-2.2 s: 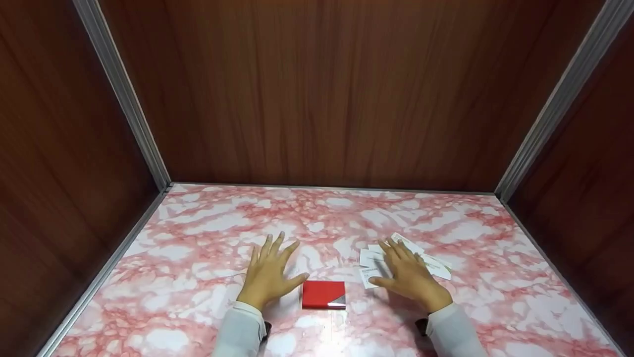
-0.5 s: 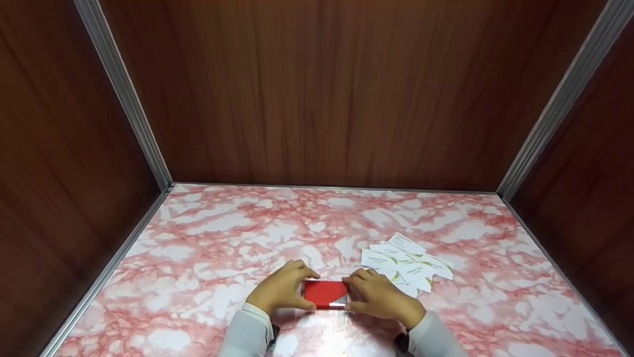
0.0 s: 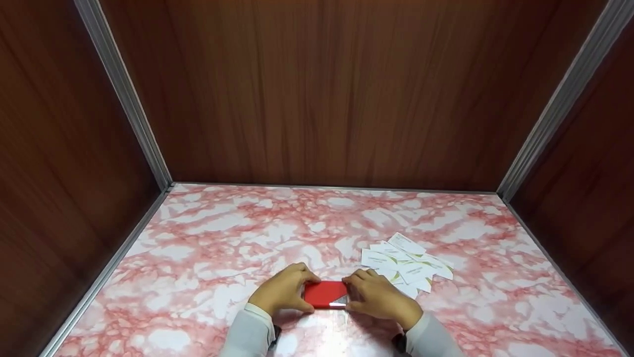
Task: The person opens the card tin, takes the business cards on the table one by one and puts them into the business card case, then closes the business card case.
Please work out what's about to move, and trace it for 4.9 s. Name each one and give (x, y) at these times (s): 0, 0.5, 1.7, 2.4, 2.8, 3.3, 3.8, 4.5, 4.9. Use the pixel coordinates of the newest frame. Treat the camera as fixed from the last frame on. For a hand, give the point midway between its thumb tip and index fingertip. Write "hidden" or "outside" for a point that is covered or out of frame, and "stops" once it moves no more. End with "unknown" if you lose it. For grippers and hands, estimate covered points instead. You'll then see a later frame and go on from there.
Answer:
left hand: (324, 293) (323, 293) (322, 288) (319, 270) (319, 267) (318, 265) (316, 261) (318, 266) (319, 271)

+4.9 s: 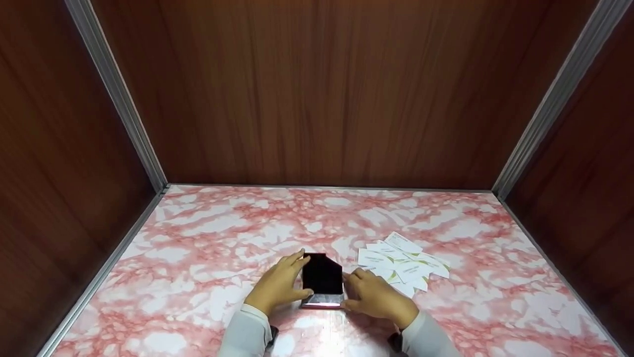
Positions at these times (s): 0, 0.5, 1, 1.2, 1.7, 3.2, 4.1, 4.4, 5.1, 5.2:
right hand: (346, 287) (346, 286) (346, 286) (346, 286) (346, 286) (382, 258) (391, 255) stops

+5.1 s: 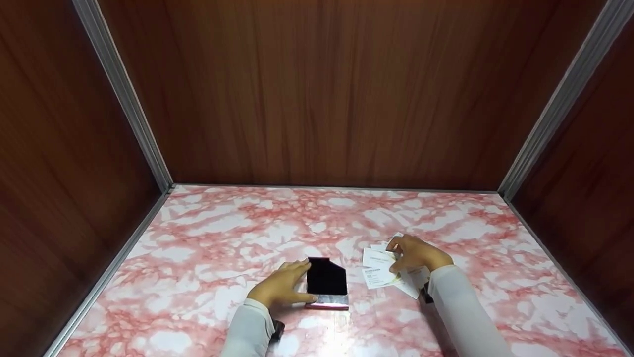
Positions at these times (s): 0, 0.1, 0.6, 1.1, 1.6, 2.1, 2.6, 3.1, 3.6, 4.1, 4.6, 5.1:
white business card: (379, 259) (380, 258) (380, 256) (381, 256) (375, 256) (354, 265) (338, 274) (330, 276) (329, 274) (327, 273) (327, 276) (327, 286)
right hand: (394, 258) (394, 258) (393, 248) (396, 246) (389, 245) (370, 255) (352, 262) (344, 264) (342, 260) (339, 260) (340, 265) (339, 276)

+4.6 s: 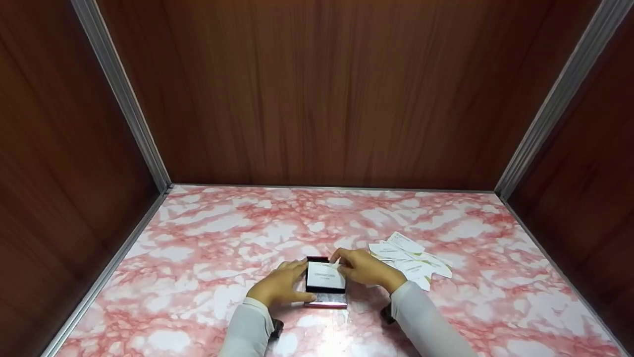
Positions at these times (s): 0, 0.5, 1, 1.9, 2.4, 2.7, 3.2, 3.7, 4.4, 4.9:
white business card: (326, 275) (325, 284) stops
right hand: (339, 264) (337, 274) (339, 283) (341, 285) (365, 268) (390, 256) (411, 243) stops

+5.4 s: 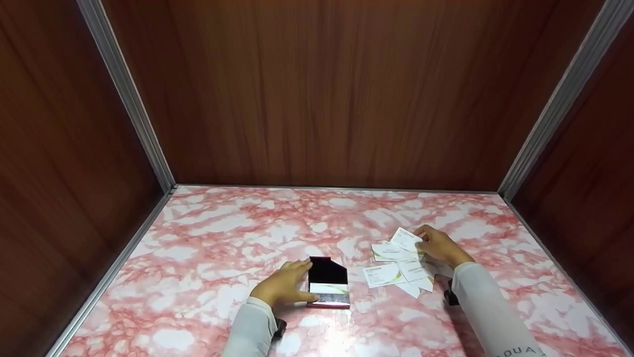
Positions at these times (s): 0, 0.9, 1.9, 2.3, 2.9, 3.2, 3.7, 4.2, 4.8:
white business card: (407, 240) (393, 244) (345, 264) (333, 270) (328, 278) (328, 281) (326, 288) stops
right hand: (419, 236) (406, 234) (356, 253) (345, 258) (340, 265) (339, 270) (338, 283) stops

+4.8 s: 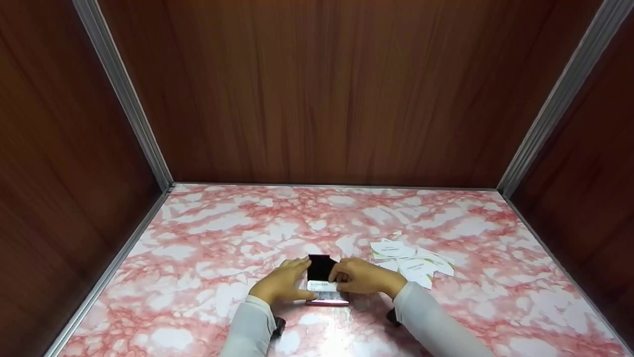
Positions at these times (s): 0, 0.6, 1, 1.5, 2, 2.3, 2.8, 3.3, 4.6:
right hand: (339, 282) (351, 275) (371, 257) (393, 244) (395, 244) (395, 246) (395, 246) (395, 246) (401, 228)

